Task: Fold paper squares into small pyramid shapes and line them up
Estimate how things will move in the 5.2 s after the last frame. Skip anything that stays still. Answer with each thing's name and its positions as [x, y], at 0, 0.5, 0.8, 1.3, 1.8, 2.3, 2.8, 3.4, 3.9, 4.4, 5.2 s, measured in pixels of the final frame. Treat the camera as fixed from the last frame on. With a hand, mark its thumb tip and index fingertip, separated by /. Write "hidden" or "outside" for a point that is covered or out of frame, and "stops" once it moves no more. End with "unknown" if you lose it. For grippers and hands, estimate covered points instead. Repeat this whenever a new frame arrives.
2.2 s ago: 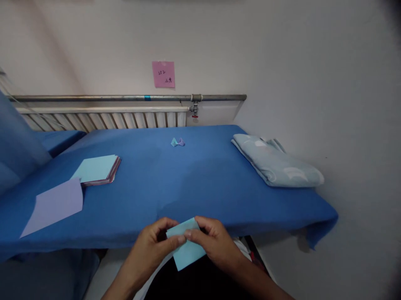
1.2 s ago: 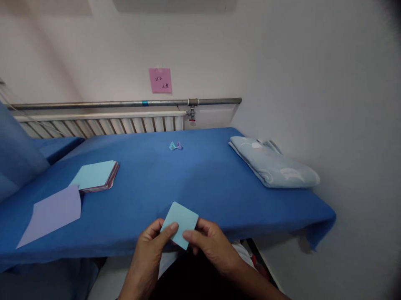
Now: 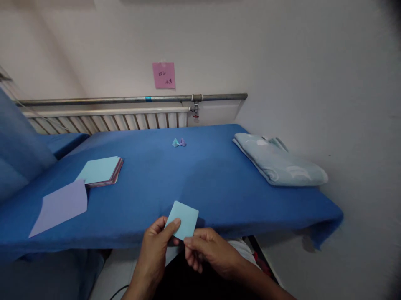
folded light blue paper: [183, 220] [184, 226] [187, 228] [194, 224] [202, 217] [192, 231] [193, 225] [196, 199] [190, 199] stops
left hand: [179, 218]/[176, 229] [183, 221]/[179, 235] [185, 225]/[179, 239] [191, 227]/[188, 241] [197, 238]/[195, 250] [191, 235]/[193, 239] [196, 238]/[193, 242] [177, 217]/[177, 220] [180, 199]/[190, 194] [185, 208]/[191, 195] [185, 206]/[190, 197]
right hand: [183, 239]/[185, 255] [196, 214]/[196, 226] [195, 213]/[199, 231] [194, 210]/[196, 217] [204, 203]/[204, 205] [192, 218]/[193, 224] [192, 212]/[193, 220] [202, 199]/[199, 196] [199, 204]/[189, 200] [204, 201]/[197, 196] [200, 205]/[195, 197]

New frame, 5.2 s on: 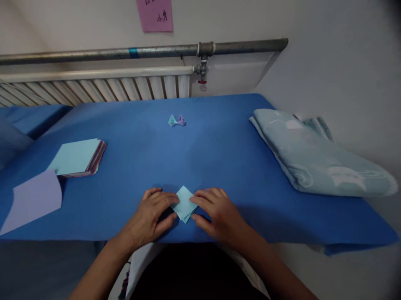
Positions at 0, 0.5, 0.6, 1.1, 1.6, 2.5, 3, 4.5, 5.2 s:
left hand: [174, 214]/[181, 202] [174, 209]/[180, 203] [173, 209]/[179, 204] [171, 202]/[173, 201] [171, 198]/[170, 201] [172, 197]/[171, 201] [167, 198]/[175, 192] [183, 212]/[186, 203] [182, 205]/[187, 202]
right hand: [194, 214]/[188, 201] [196, 206]/[190, 203] [197, 206]/[191, 204] [198, 200]/[195, 204] [198, 198]/[197, 203] [197, 196]/[198, 202] [198, 198]/[201, 198] [192, 208]/[189, 207] [201, 204]/[195, 203]

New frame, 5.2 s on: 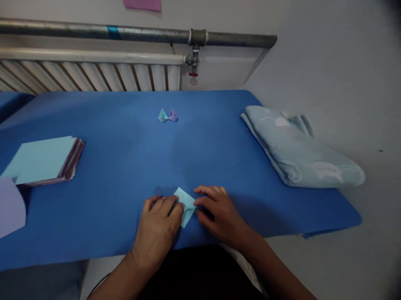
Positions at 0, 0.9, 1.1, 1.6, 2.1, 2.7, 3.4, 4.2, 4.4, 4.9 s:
folded light blue paper: [186, 206] [187, 206] [187, 206] [188, 205] [187, 206] [184, 207] [183, 208] [179, 207] stops
left hand: [180, 209]/[184, 205] [182, 200]/[183, 204] [182, 199]/[183, 202] [180, 198]/[182, 200] [179, 200]/[184, 195] [180, 200]/[185, 193] [174, 200]/[185, 195] [168, 205]/[182, 198] [171, 226]/[175, 204] [163, 219]/[166, 207]
right hand: [199, 206]/[194, 206] [197, 199]/[196, 203] [196, 198]/[196, 202] [197, 198]/[197, 202] [197, 197]/[198, 203] [192, 198]/[193, 198] [194, 200]/[194, 195] [184, 217]/[177, 208] [184, 217]/[177, 207] [186, 213]/[180, 208]

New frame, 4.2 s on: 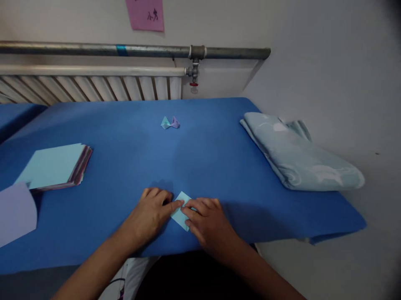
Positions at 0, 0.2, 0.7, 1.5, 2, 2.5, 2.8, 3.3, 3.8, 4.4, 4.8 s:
folded light blue paper: [182, 211] [181, 210] [181, 211] [186, 213] [182, 201] [182, 205] [184, 205] [183, 216] [184, 211] [182, 208] [182, 208]
left hand: [172, 209]/[185, 202] [174, 230]/[178, 208] [167, 222]/[169, 211] [176, 213]/[181, 205] [179, 198]/[178, 200] [182, 206]/[182, 202] [174, 203]/[181, 204] [173, 223]/[181, 217] [170, 219]/[177, 216] [170, 216]/[171, 217] [171, 215]/[170, 218]
right hand: [187, 220]/[181, 212] [187, 221]/[180, 211] [189, 217]/[183, 212] [194, 209]/[192, 211] [190, 206]/[189, 192] [186, 202]/[185, 201] [189, 203]/[182, 202] [196, 222]/[182, 216] [198, 212]/[192, 215] [197, 207]/[195, 211] [195, 206]/[195, 211]

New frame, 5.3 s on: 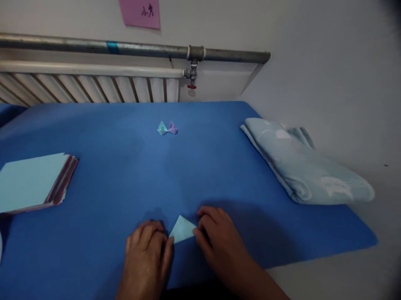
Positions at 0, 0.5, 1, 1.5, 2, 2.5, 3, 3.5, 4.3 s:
folded light blue paper: [182, 229] [185, 228] [187, 228] [181, 225] [178, 231] [183, 225] [190, 228] [192, 230] [188, 228]
left hand: [169, 237]/[169, 241] [168, 247]/[188, 237] [173, 250]/[191, 236] [171, 252]/[189, 237] [148, 265]/[171, 246] [173, 254]/[195, 232] [186, 241]/[194, 231] [184, 236]/[188, 234] [184, 234]/[190, 229]
right hand: [199, 225]/[197, 231] [198, 226]/[198, 231] [210, 223]/[216, 226] [190, 231]/[182, 234] [191, 232]/[180, 231] [195, 233]/[182, 212] [217, 227]/[209, 209] [224, 229]/[220, 217] [195, 220]/[190, 214]

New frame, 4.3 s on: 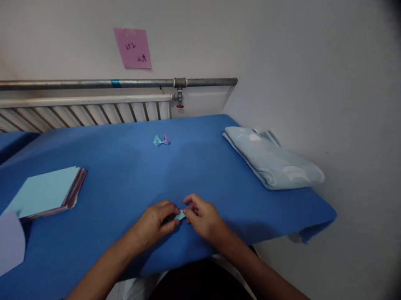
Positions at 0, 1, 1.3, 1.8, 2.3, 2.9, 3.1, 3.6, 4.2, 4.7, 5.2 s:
folded light blue paper: [180, 216] [172, 215] [171, 216] [172, 215] [176, 206] [175, 202] [174, 204] [177, 210] [167, 216] [168, 224] [169, 221]
left hand: [177, 220]/[183, 217] [172, 216]/[174, 212] [171, 216]/[174, 212] [170, 216]/[174, 211] [169, 213]/[175, 215] [169, 207]/[172, 204] [171, 207]/[174, 207] [168, 213]/[174, 207] [166, 215]/[160, 208] [168, 215]/[169, 217] [164, 222]/[163, 210]
right hand: [186, 209]/[182, 205] [172, 213]/[174, 199] [172, 213]/[175, 199] [173, 215]/[175, 199] [178, 212]/[176, 193] [179, 207]/[172, 200] [179, 205]/[173, 195] [179, 206]/[174, 206] [176, 219]/[171, 203] [171, 222]/[175, 231] [173, 223]/[172, 231]

